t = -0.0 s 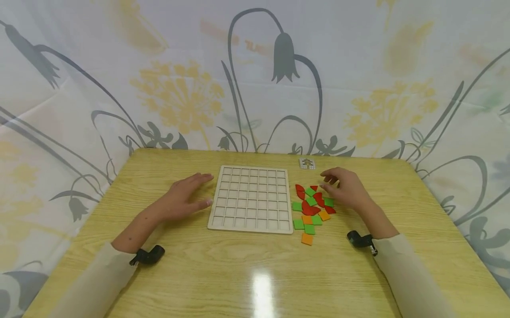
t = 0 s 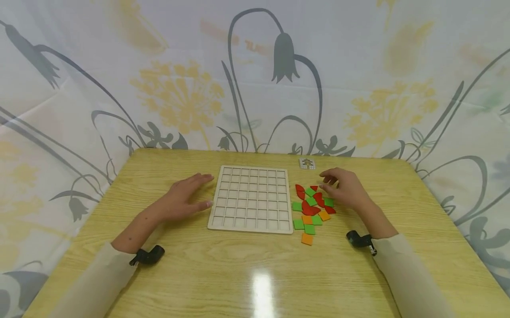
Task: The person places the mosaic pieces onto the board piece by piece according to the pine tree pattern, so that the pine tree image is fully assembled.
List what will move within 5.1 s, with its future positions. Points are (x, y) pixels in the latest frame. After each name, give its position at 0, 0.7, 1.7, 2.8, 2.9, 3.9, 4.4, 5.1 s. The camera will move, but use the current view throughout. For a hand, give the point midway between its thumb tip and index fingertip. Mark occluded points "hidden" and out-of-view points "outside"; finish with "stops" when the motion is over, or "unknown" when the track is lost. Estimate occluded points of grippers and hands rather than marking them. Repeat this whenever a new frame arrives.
red triangle tile: (314, 188) (314, 187) (309, 184) (275, 175) (272, 174) (254, 173) stops
left hand: (214, 189) (215, 202) unknown
right hand: (322, 181) (315, 186) (309, 181) (276, 171) (274, 170) (255, 167) stops

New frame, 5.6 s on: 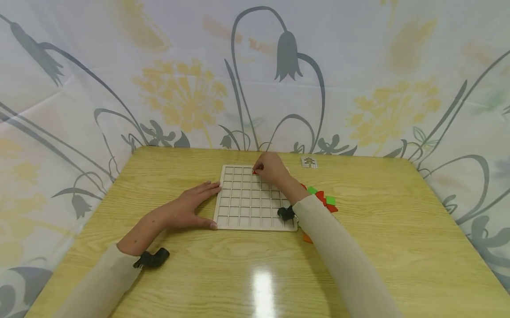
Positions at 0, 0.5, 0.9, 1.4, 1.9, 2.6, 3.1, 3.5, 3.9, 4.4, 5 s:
right hand: (257, 169) (259, 169) (268, 168) (282, 172) (296, 178) (301, 184) stops

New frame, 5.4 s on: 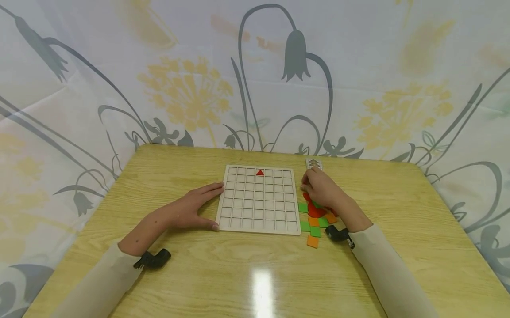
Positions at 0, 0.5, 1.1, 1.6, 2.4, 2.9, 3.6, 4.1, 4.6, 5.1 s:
red trapezoid tile: (304, 187) (304, 186) (304, 186) (305, 186) (302, 185) (290, 181) (277, 177) (270, 179) stops
right hand: (304, 185) (302, 184) (303, 185) (303, 184) (301, 183) (290, 178) (278, 175) (271, 175) stops

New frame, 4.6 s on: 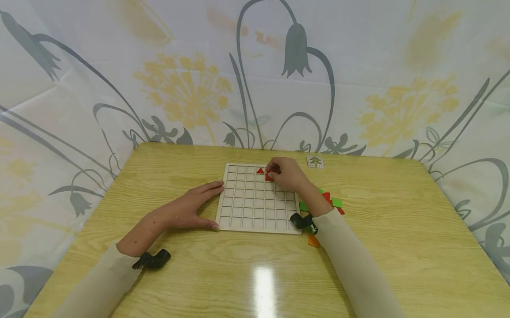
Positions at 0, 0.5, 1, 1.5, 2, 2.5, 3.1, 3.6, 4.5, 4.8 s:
red trapezoid tile: (308, 194) (308, 194) (308, 194) (308, 194) (308, 194) (307, 194) (307, 193) (305, 191) (280, 185) (272, 181)
right hand: (269, 173) (270, 175) (276, 176) (292, 182) (303, 190) (308, 195) (307, 193) (303, 191) (282, 183) (274, 180)

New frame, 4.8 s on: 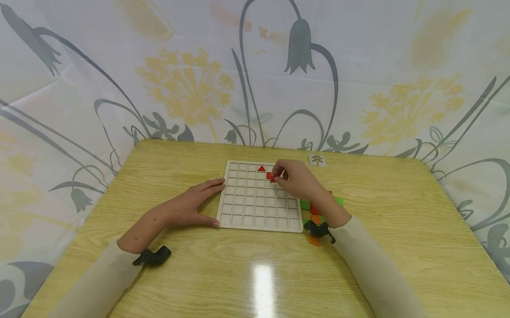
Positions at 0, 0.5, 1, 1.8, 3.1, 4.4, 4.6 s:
red trapezoid tile: (273, 179) (263, 176) (256, 173) (251, 175) stops
right hand: (276, 178) (267, 174) (259, 170) (254, 171) (263, 173) (308, 182) (311, 182)

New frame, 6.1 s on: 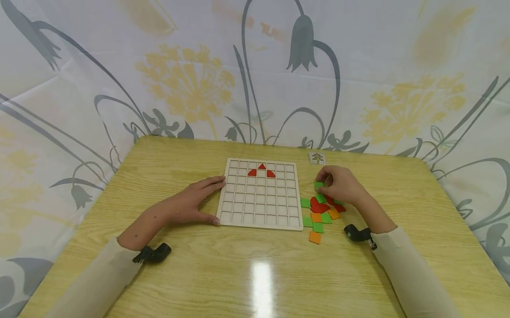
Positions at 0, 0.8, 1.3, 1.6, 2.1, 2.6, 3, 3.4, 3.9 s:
green square tile: (319, 185) (299, 180) (287, 177) (281, 176) (271, 172) (263, 171) stops
right hand: (318, 187) (303, 179) (292, 177) (286, 174) (275, 170) (267, 168) stops

